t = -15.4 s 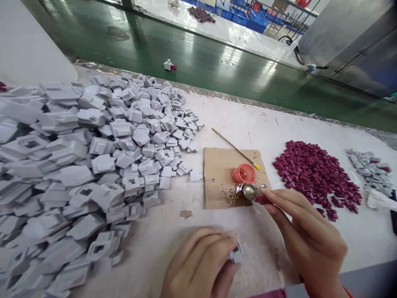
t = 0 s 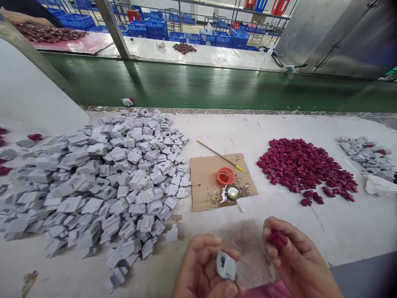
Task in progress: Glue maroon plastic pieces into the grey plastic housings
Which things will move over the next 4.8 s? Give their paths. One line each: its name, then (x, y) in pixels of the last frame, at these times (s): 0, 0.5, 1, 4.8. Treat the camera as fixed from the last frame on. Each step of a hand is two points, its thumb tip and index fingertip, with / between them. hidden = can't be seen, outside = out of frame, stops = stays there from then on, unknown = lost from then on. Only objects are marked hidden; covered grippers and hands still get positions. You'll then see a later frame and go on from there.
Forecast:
grey plastic housing: hidden hidden (226, 242) (181, 102)
maroon plastic piece: (277, 240) (269, 220) (236, 191) (187, 103)
right hand: (281, 236)/(267, 223) (280, 230)/(276, 215) (253, 198)/(243, 190) (261, 213)/(256, 204)

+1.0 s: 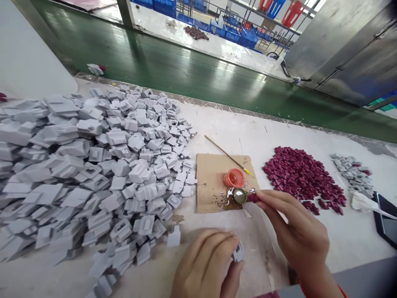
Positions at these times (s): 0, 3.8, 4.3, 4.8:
grey plastic housing: (238, 252) (203, 88) stops
maroon plastic piece: (252, 197) (209, 91) stops
maroon plastic piece: hidden (271, 219) (241, 197) (247, 218)
right hand: (264, 205)/(258, 196) (275, 222)/(273, 214) (254, 204)/(243, 197) (257, 229)/(252, 220)

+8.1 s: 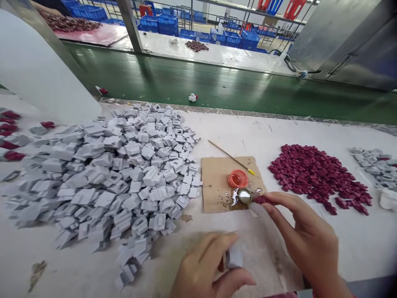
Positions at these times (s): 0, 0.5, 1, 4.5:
grey plastic housing: (234, 257) hidden hidden (189, 97)
maroon plastic piece: (261, 199) (246, 195) (249, 195) hidden
right hand: (268, 207)/(266, 198) (256, 199)/(246, 195) (257, 200)/(251, 194) (285, 229)/(285, 221)

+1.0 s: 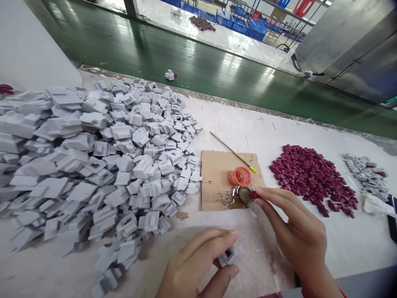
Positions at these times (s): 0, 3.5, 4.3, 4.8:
maroon plastic piece: hidden (290, 231) (246, 195) (251, 246)
right hand: (262, 200)/(256, 194) (292, 234)/(293, 226) (257, 201)/(248, 196) (259, 248)/(259, 247)

